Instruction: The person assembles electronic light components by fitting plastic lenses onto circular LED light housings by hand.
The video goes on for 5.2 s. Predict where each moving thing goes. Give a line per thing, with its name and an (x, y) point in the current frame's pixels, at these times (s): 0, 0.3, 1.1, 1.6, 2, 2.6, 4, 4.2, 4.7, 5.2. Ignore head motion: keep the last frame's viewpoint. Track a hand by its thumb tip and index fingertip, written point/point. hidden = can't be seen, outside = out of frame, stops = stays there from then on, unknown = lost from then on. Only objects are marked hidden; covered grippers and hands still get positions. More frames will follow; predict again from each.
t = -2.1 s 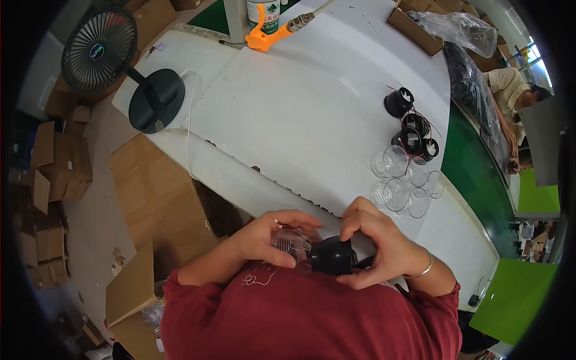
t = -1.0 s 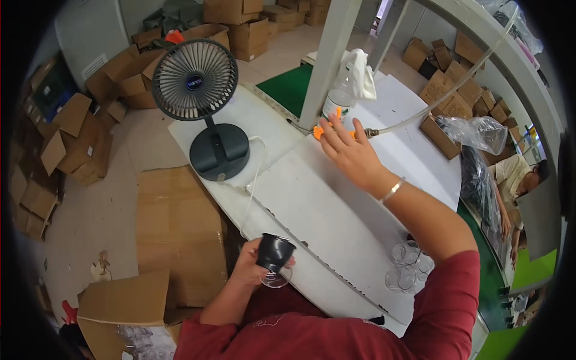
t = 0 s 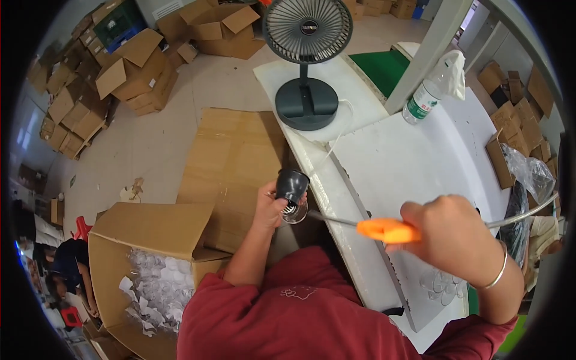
black LED housing with wires: (291, 185) (298, 197) (288, 191) (286, 189) (386, 232) (437, 276) (426, 295) (426, 295) (449, 286) (451, 280)
clear plastic lens cup: (293, 210) (283, 206) (290, 217) (287, 213) (355, 216) (394, 256) (411, 293) (411, 293) (429, 281) (432, 288)
orange air blow gun: (389, 230) (384, 226) (379, 241) (399, 194) (436, 146) stops
left hand: (284, 201)/(295, 185) (298, 207)/(289, 185) (281, 206)/(290, 190) (286, 205)/(285, 186) (362, 236)/(359, 207) (391, 250)/(396, 211) (410, 313)/(433, 287) (409, 315)/(434, 290) (428, 293)/(441, 261) (438, 252)/(445, 273)
right hand: (404, 241)/(417, 228) (388, 246)/(411, 229) (389, 259)/(408, 243) (410, 201)/(421, 187) (379, 222)/(384, 201) (404, 285)/(440, 254) (443, 299)/(437, 261) (442, 297)/(439, 262) (451, 301)/(456, 257) (420, 298)/(458, 269)

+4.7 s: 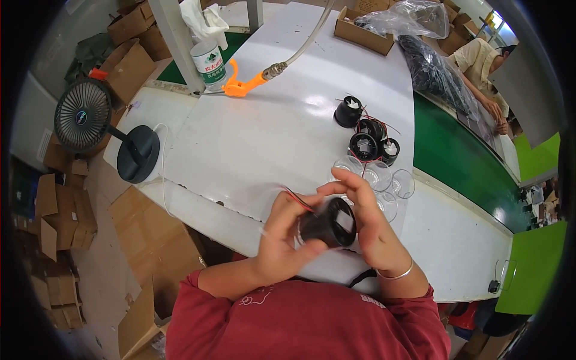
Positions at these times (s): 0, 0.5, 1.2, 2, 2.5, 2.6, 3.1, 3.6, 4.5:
black LED housing with wires: (329, 223) (322, 216) (332, 223) (333, 225) (450, 150) (446, 145) (464, 152) stops
clear plastic lens cup: (308, 229) (323, 232) (329, 241) (329, 242) (447, 153) (448, 153) (452, 152) (452, 152) hidden
black LED housing with wires: (348, 112) (348, 112) (348, 112) (348, 112) (348, 112) (348, 112) (343, 107) (444, 144) hidden
left hand: (322, 241)/(315, 194) (297, 190)/(340, 197) (301, 199)/(337, 200) (307, 205)/(330, 199) (314, 225)/(315, 210) (319, 238)/(327, 225) (430, 348)/(465, 340) (313, 356)/outside (323, 270)/(313, 265)
right hand: (350, 240)/(335, 174) (323, 248)/(335, 192) (315, 259)/(336, 188) (323, 259)/(338, 192) (438, 149)/(457, 140) (433, 144)/(454, 136) (336, 116)/(345, 99) (385, 173)/(400, 112) (336, 277)/(337, 261)

